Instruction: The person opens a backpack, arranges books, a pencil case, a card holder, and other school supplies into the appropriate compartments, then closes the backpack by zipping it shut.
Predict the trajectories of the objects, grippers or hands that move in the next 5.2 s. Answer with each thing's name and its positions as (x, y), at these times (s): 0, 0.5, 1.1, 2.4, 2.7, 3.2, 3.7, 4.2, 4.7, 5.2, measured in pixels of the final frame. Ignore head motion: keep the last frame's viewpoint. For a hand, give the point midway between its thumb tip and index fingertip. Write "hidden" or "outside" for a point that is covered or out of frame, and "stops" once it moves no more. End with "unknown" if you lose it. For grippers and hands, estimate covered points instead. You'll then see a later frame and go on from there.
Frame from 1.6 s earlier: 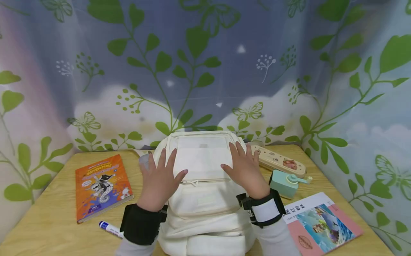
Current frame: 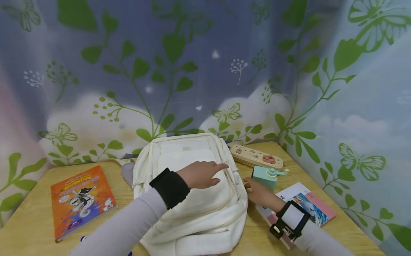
left hand: (222, 174) (228, 181) unknown
right hand: (243, 185) (241, 186) (250, 204) (206, 218) (198, 223) (196, 220) (200, 223) (202, 213) (205, 215) (207, 212)

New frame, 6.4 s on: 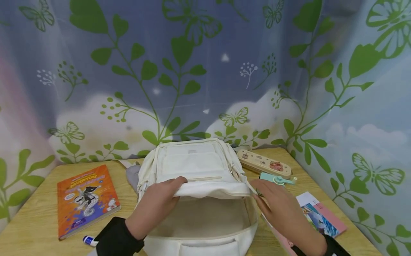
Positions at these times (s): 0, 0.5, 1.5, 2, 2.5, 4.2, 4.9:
pink book: (312, 218) (301, 222) (295, 212) (310, 198) (211, 229) hidden hidden
left hand: (184, 186) (184, 185) (185, 184) (184, 174) (187, 160) (189, 170) (187, 177)
right hand: (249, 188) (286, 227) (281, 212) (331, 177) (231, 190) (192, 166) (213, 174)

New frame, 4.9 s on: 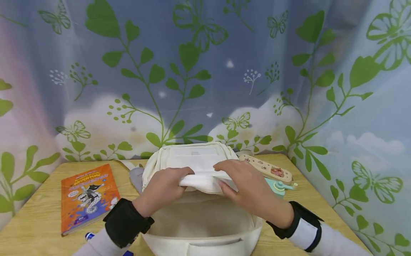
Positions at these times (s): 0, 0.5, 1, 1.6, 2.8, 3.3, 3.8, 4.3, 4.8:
orange book: (90, 198) (90, 198) (90, 198) (88, 197) (75, 183) (111, 204) (166, 238) (193, 222) (199, 206)
left hand: (191, 178) (193, 192) (125, 176) (117, 196) (60, 177) unknown
right hand: (216, 175) (212, 187) (213, 184) (214, 188) (215, 186) (214, 178) (214, 170) stops

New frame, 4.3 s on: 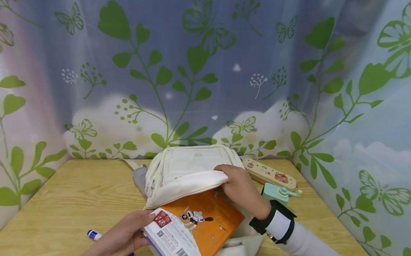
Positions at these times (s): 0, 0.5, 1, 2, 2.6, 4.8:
orange book: (195, 224) (201, 208) (203, 206) hidden hidden hidden
left hand: (165, 213) (181, 194) (184, 186) (139, 199) (148, 196) unknown
right hand: (216, 173) (216, 176) (216, 183) (212, 220) (177, 205) (176, 196)

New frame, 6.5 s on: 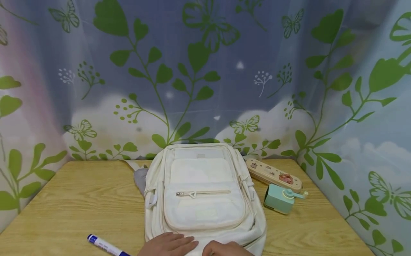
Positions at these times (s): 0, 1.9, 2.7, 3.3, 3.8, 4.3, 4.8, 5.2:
mint green pencil sharpener: (279, 199) (283, 191) (279, 197) stops
left hand: (196, 246) outside (203, 212) (215, 196) stops
right hand: (205, 254) (266, 194) (251, 207) (251, 212) (257, 221) (254, 238) (217, 249) (211, 245)

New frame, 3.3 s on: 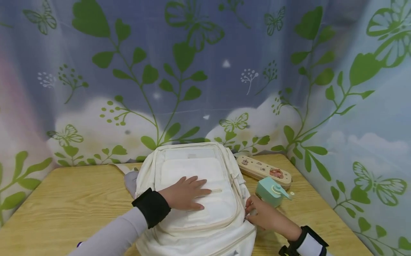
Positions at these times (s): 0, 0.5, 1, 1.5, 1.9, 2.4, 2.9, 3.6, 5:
left hand: (207, 195) (206, 196) (207, 195) (207, 195) (205, 197) (207, 229) (206, 238) (189, 231) (154, 198)
right hand: (243, 209) (249, 218) (245, 235) (209, 248) (203, 244) (210, 225) (211, 224) (213, 233) (215, 232)

